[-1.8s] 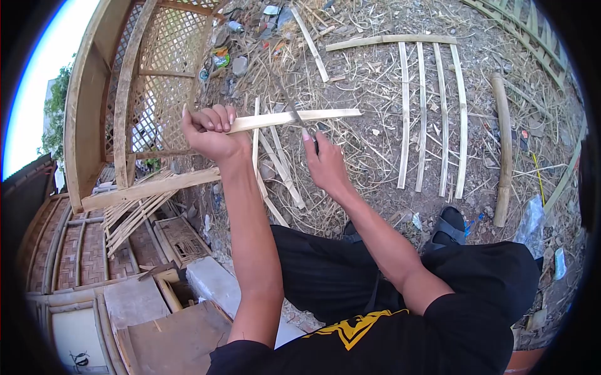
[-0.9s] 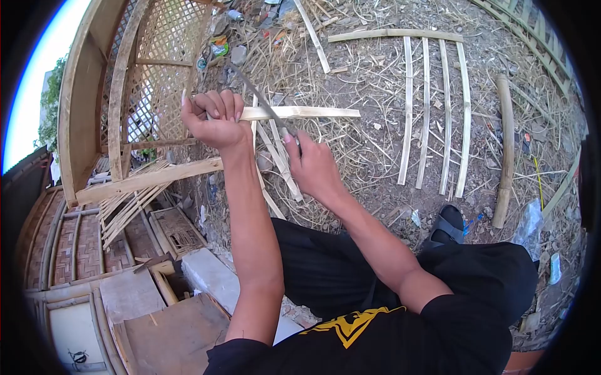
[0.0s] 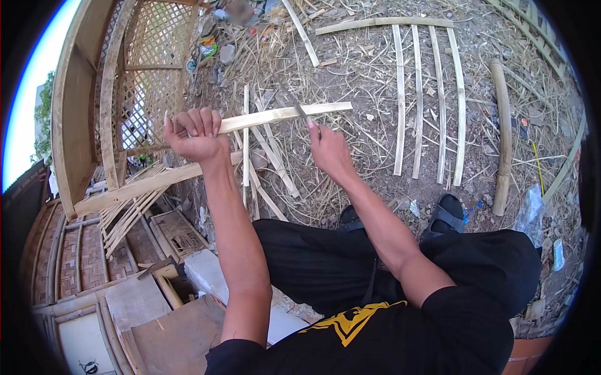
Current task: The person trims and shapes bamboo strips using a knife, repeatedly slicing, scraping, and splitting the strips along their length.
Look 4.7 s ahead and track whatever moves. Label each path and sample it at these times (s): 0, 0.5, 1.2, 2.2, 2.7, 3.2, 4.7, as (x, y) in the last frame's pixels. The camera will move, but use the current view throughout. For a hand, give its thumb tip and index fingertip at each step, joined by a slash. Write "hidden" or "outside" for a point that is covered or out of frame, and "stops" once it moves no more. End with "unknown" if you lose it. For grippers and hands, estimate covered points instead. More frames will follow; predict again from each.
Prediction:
flat pale bamboo strip: (274, 115) (272, 118) (278, 116) (268, 119) (268, 121) (270, 119) (304, 166)
long knife with black handle: (299, 109) (263, 118) (287, 110) (244, 121) (305, 113) (282, 111) (353, 118)
left hand: (163, 119)/(190, 136) (164, 124)/(188, 142) (170, 120)/(195, 140) (169, 122)/(195, 142) (168, 127)/(194, 147) (169, 126)/(194, 146) (220, 218)/(227, 214)
right hand: (312, 124)/(317, 139) (283, 139)/(294, 149) (297, 129)/(308, 142) (263, 143)/(278, 152) (310, 123)/(316, 138) (301, 128)/(310, 141) (336, 114)/(335, 124)

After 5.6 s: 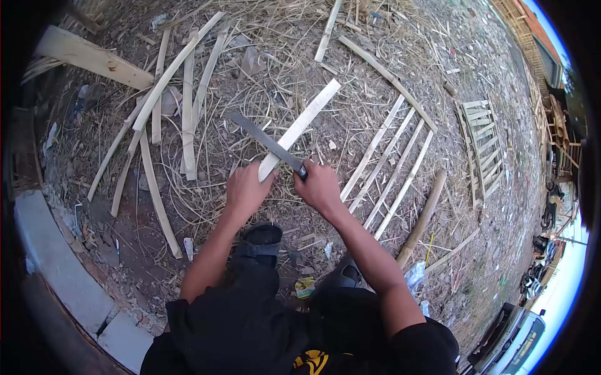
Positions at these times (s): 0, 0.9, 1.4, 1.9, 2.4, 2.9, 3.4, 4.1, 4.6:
flat pale bamboo strip: (286, 142) (283, 149) (280, 159) (267, 190) (250, 169) (286, 161) (286, 157) (283, 163) (278, 165)
long knife with black handle: (275, 148) (272, 163) (275, 167) (309, 156) (321, 134) (278, 164) (269, 169) (276, 168) (265, 178)
left hand: (276, 172)/(263, 173) (271, 180)/(266, 176) (267, 191)/(261, 183) (250, 225)/(244, 224) (259, 211)/(240, 214) (278, 188)/(265, 195) (279, 180)/(271, 186) (271, 188)/(262, 198) (272, 189)/(265, 192)
right hand: (297, 173)/(306, 176) (305, 176)/(312, 169) (309, 175)/(317, 167) (340, 160)/(347, 154) (333, 156)/(339, 164) (304, 180)/(309, 181) (300, 186)/(304, 186) (306, 183)/(310, 184) (298, 189)/(301, 186)

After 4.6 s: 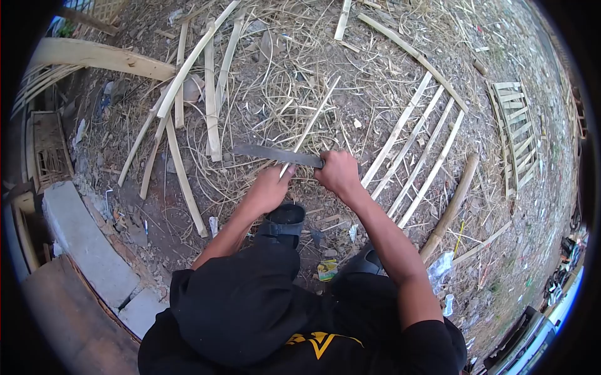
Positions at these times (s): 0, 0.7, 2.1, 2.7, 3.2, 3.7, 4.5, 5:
flat pale bamboo strip: (299, 143) (270, 184) (304, 146) (303, 156) (294, 169) (278, 189) (305, 150) (287, 170)
long knife with black handle: (286, 157) (432, 94) (304, 152) (316, 144) (326, 144) (365, 134) (310, 142) (374, 121)
left hand: (292, 168)/(287, 171) (256, 218)/(249, 224) (283, 175)/(273, 180) (286, 189)/(274, 212) (275, 204)/(268, 225) (244, 232)/(236, 252) (282, 184)/(278, 189) (257, 215)/(254, 220)
right hand: (320, 167)/(324, 165) (433, 117)/(435, 124) (329, 163)/(334, 159) (337, 159)/(340, 158) (349, 150)/(355, 151) (386, 138)/(391, 137) (331, 161)/(336, 161) (386, 132)/(391, 135)

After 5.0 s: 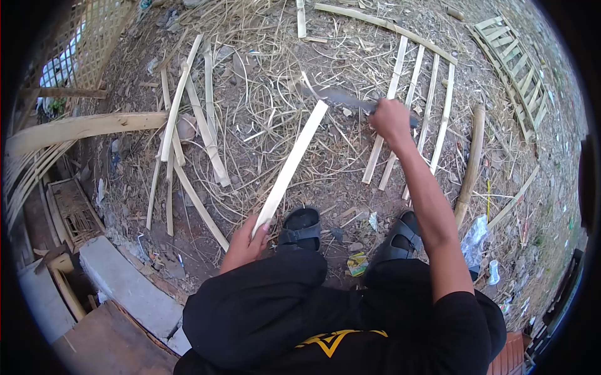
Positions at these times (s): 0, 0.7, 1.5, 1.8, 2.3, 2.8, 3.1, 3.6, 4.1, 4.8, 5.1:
flat pale bamboo strip: (285, 178) (291, 164) (262, 176) (281, 159) (294, 151) (244, 158) (300, 98) (303, 119) (303, 121) (297, 118) (293, 123)
long knife with black handle: (360, 104) (305, 147) (409, 85) (303, 135) (322, 88) (300, 138) (325, 111) (315, 116) (294, 157) (289, 153) (297, 139)
left hand: (266, 227)/(265, 232) (280, 204)/(282, 212) (254, 223)/(259, 227) (273, 194)/(277, 202) (287, 188)/(282, 182) (244, 171)/(244, 144) (295, 170)/(288, 154) (306, 169)/(311, 176) (294, 166)/(291, 168) (286, 169)/(282, 172) (287, 170)/(283, 175)
right hand: (375, 112)/(381, 113) (331, 155)/(337, 150) (406, 99)/(409, 104) (329, 156)/(334, 154) (318, 130)/(328, 139) (319, 170)/(333, 157) (298, 144)/(310, 152) (303, 142)/(313, 154) (318, 165)/(325, 163) (319, 158)/(324, 157) (322, 142)/(326, 140)

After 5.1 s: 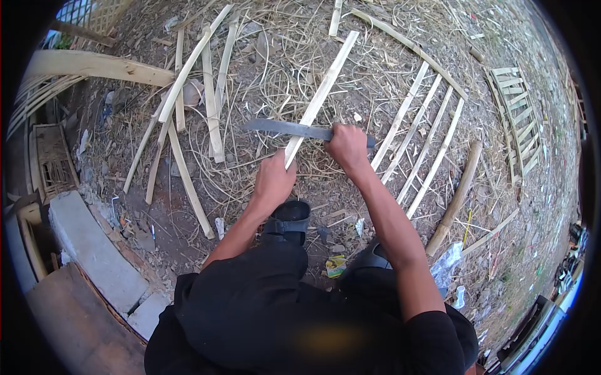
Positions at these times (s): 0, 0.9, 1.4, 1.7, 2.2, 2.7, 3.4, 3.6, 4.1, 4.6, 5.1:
flat pale bamboo strip: (311, 114) (315, 134) (321, 113) (323, 147) (330, 140) (321, 133) (319, 122) (299, 156) (320, 138) (333, 140) (340, 126)
long knife with black handle: (307, 131) (346, 129) (296, 158) (341, 129) (347, 132) (343, 109) (302, 172) (406, 82) (354, 122) (364, 118) (305, 159)
left hand: (294, 159)/(287, 163) (293, 185)/(286, 196) (308, 173)/(302, 172) (296, 208)/(285, 210) (303, 201)/(288, 205) (299, 206)/(291, 199) (296, 203)/(290, 196) (272, 224)/(269, 220) (285, 199)/(275, 196) (306, 199)/(304, 205) (296, 173)/(287, 180)
right hand: (331, 140)/(335, 138) (353, 152)/(359, 155) (325, 170)/(331, 168) (363, 137)/(367, 139) (352, 153)/(357, 159) (360, 137)/(366, 141) (333, 166)/(340, 166) (408, 107)/(411, 114) (339, 135)/(337, 150) (345, 127)/(348, 144) (331, 173)/(336, 172)

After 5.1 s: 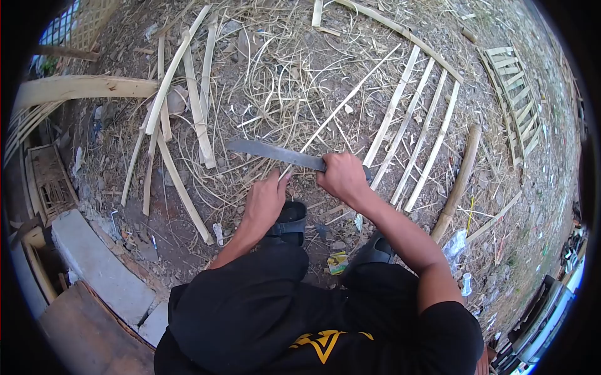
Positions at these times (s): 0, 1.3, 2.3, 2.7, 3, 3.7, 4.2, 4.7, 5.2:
flat pale bamboo strip: (329, 121) (306, 135) (317, 120) (315, 124) (317, 130) (320, 120) (323, 119) (321, 120) (286, 127)
long knife with black handle: (296, 158) (323, 135) (310, 126) (341, 112) (325, 138) (363, 110) (337, 119) (297, 170) (367, 97)
left hand: (287, 175)/(279, 182) (279, 177)/(269, 188) (284, 174)/(276, 183) (281, 176)/(274, 184) (277, 188)/(271, 195) (281, 182)/(273, 188) (283, 180)/(274, 189) (281, 184)/(274, 190) (267, 193)/(263, 209)
right hand: (323, 171)/(329, 169) (337, 163)/(350, 166) (333, 153)/(337, 157) (347, 134)/(351, 141) (355, 146)/(357, 146) (357, 132)/(358, 141) (346, 140)/(350, 146) (331, 166)/(335, 165) (354, 117)/(359, 137)

